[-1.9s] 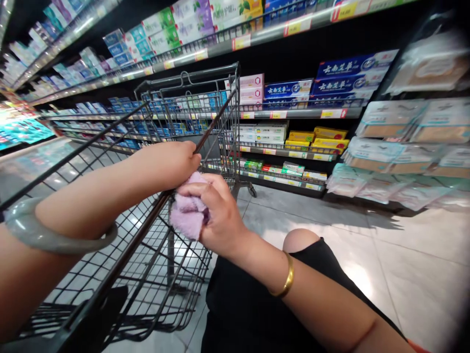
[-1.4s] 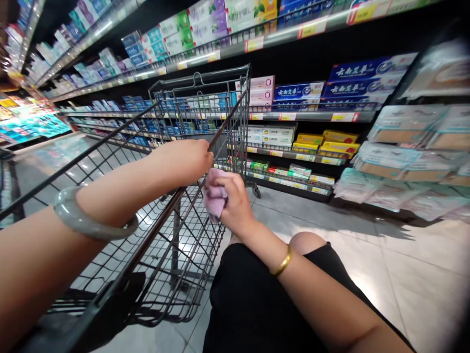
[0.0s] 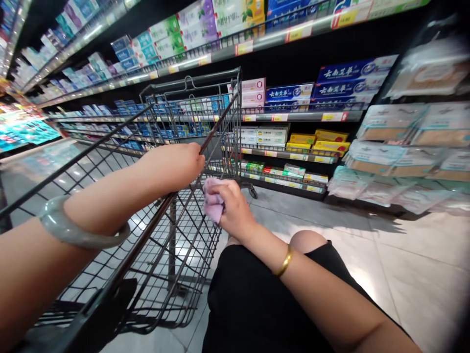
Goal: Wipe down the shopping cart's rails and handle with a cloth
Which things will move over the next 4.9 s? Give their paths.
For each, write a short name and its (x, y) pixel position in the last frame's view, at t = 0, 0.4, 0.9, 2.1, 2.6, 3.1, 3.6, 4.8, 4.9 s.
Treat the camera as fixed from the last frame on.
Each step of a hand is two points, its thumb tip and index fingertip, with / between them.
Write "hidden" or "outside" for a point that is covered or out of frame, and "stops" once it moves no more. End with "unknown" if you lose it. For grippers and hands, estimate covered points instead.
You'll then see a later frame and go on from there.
light purple cloth: (213, 200) (212, 204) (207, 209) (213, 214) (208, 222) (216, 217) (213, 217) (178, 217) (194, 207)
right hand: (206, 206)/(206, 194) (204, 212)/(204, 200) (202, 216)/(202, 204) (208, 220)/(207, 210) (206, 225)/(203, 213) (211, 222)/(209, 213) (206, 223)/(206, 215) (175, 235)/(162, 229) (185, 221)/(176, 210)

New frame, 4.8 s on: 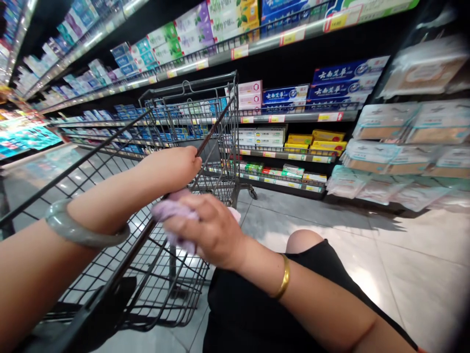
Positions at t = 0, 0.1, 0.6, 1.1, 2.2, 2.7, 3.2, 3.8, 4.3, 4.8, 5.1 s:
light purple cloth: (176, 218) (192, 208) (189, 224) (187, 242) (193, 238) (171, 257) (177, 234) (204, 195) (224, 190) (245, 196) (253, 200)
black wire shopping cart: (159, 201) (159, 203) (159, 202) (159, 203) (154, 197) (148, 192) (143, 188) (144, 181) (146, 182) (162, 178) (176, 174)
left hand: (198, 161)/(190, 163) (198, 161)/(190, 164) (199, 161)/(191, 163) (199, 160)/(191, 163) (97, 348)/(116, 288) unknown
right hand: (173, 235)/(161, 229) (183, 221)/(174, 211) (182, 239)/(176, 226) (184, 250)/(180, 240) (188, 248)/(182, 234) (163, 273)/(158, 251) (168, 246)/(166, 229) (200, 203)/(199, 191) (222, 196)/(217, 187) (248, 196)/(241, 189) (253, 193)/(247, 185)

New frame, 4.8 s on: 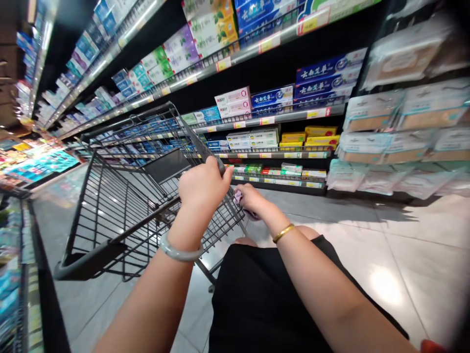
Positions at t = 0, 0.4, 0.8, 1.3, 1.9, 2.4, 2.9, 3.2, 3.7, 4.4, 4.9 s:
light purple cloth: (239, 200) (246, 203) (246, 195) (243, 185) (234, 173) (248, 170) (241, 172) (249, 172) (237, 181) (242, 183) (231, 192)
black wire shopping cart: (153, 192) (164, 187) (167, 184) (164, 185) (166, 182) (171, 181) (169, 183) stops
left hand: (231, 167)/(213, 171) (203, 176)/(194, 184) (199, 179)/(190, 194) (210, 170)/(199, 187) (216, 166)/(207, 181) (221, 162)/(210, 177) (222, 163)/(212, 176) (222, 163)/(213, 176) (222, 163)/(212, 176) (221, 163)/(211, 177) (213, 172)/(211, 167)
right hand: (241, 199)/(234, 194) (245, 196)/(239, 189) (244, 185)/(241, 178) (241, 177)/(246, 166) (233, 177)/(233, 165) (244, 173)/(246, 162) (240, 177)/(240, 166) (245, 176)/(244, 165) (236, 185)/(234, 174) (241, 187)/(237, 177) (233, 195)/(226, 187)

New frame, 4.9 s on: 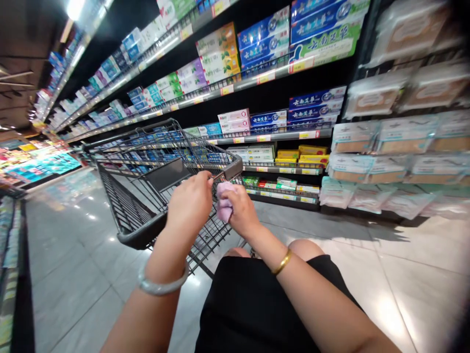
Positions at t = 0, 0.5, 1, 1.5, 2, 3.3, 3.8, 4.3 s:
light purple cloth: (225, 201) (220, 203) (222, 202) (228, 198) (233, 195) (229, 200) (244, 193) (252, 196)
black wire shopping cart: (170, 191) (173, 192) (171, 194) (172, 193) (172, 192) (177, 191) (182, 189) (182, 188)
left hand: (209, 182)/(208, 178) (180, 202)/(169, 220) (181, 201)/(171, 217) (183, 200)/(174, 216) (185, 200)/(176, 216) (204, 188)/(195, 201) (212, 184)/(206, 194) (213, 184)/(207, 193)
right hand: (227, 204)/(221, 197) (223, 206)/(217, 198) (222, 204)/(219, 198) (226, 203)/(223, 195) (230, 201)/(227, 192) (228, 205)/(224, 197) (242, 196)/(241, 187) (254, 193)/(252, 185)

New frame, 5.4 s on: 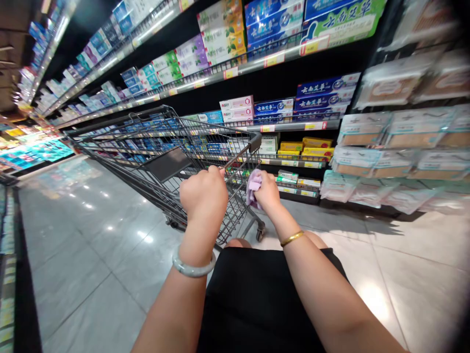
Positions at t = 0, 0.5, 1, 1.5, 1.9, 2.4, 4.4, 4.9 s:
light purple cloth: (254, 187) (253, 195) (253, 193) (249, 189) (241, 188) (244, 187) (273, 155) (292, 174)
black wire shopping cart: (186, 176) (187, 175) (188, 175) (187, 173) (188, 172) (188, 173) (192, 163) (184, 166)
left hand: (220, 172)/(213, 181) (222, 171)/(215, 179) (224, 169)/(218, 175) (230, 170)/(227, 170) (215, 170)/(209, 181) (232, 161)/(224, 171) (233, 163)/(233, 178) (257, 178)/(258, 185)
right hand: (256, 190)/(253, 178) (256, 191)/(252, 181) (254, 188)/(251, 178) (251, 184)/(249, 174) (243, 188)/(239, 178) (244, 187)/(242, 176) (272, 155)/(270, 142) (263, 154)/(265, 148)

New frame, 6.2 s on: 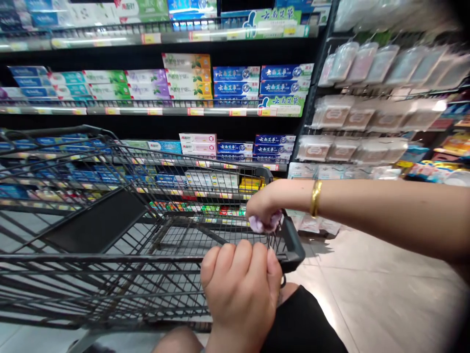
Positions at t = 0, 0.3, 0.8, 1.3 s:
light purple cloth: (264, 223) (260, 210) (260, 212) (260, 214)
black wire shopping cart: (145, 240) (139, 243) (132, 247) (129, 247)
right hand: (273, 225)/(268, 228) (266, 214)/(264, 214) unknown

